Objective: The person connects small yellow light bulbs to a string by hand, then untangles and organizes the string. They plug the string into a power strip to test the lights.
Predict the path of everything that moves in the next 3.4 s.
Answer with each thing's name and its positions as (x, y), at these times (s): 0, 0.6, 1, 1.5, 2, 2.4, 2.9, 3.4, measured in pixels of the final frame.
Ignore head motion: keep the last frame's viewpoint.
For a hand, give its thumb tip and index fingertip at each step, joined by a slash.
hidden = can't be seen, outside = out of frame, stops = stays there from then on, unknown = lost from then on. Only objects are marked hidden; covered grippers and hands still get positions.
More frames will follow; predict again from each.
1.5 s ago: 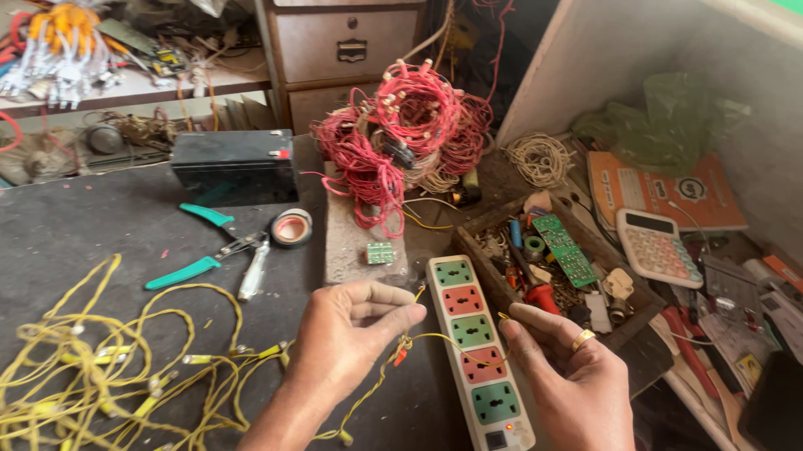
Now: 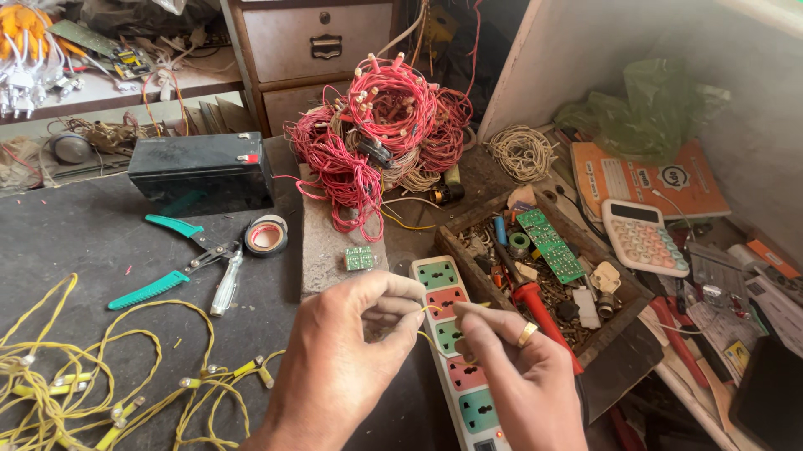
yellow string of small light bulbs: (132, 391) (129, 394) (168, 381) (193, 366) (193, 364) (188, 365) (178, 367) (173, 370)
left hand: (417, 316)/(420, 291) (423, 311)/(424, 289) (426, 296)/(434, 286) (425, 288)/(435, 284) (424, 284)/(434, 290) (408, 286)/(428, 277) (410, 276)/(426, 277) (406, 289)/(418, 285)
right hand: (467, 322)/(455, 312) (480, 326)/(470, 312) (488, 339)/(486, 328) (501, 325)/(497, 317) (505, 323)/(499, 316) (498, 322)/(501, 307) (498, 316)/(496, 305) (489, 320)/(489, 311)

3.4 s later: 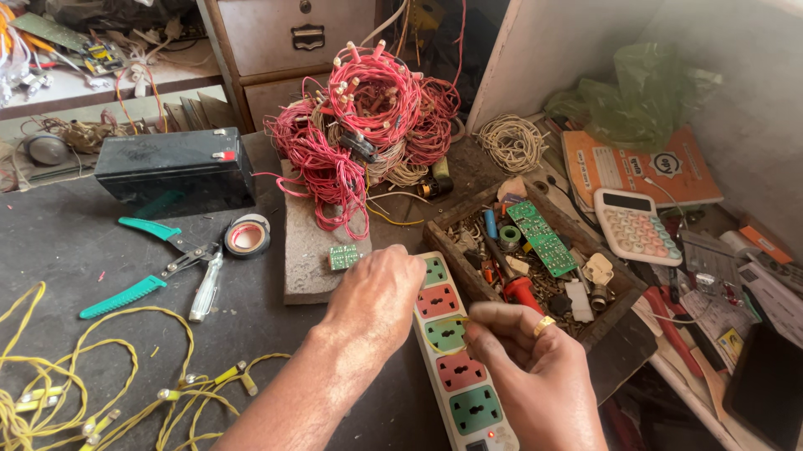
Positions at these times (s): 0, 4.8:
yellow string of small light bulbs: (123, 393) outside
right hand: (474, 324)/(474, 314) outside

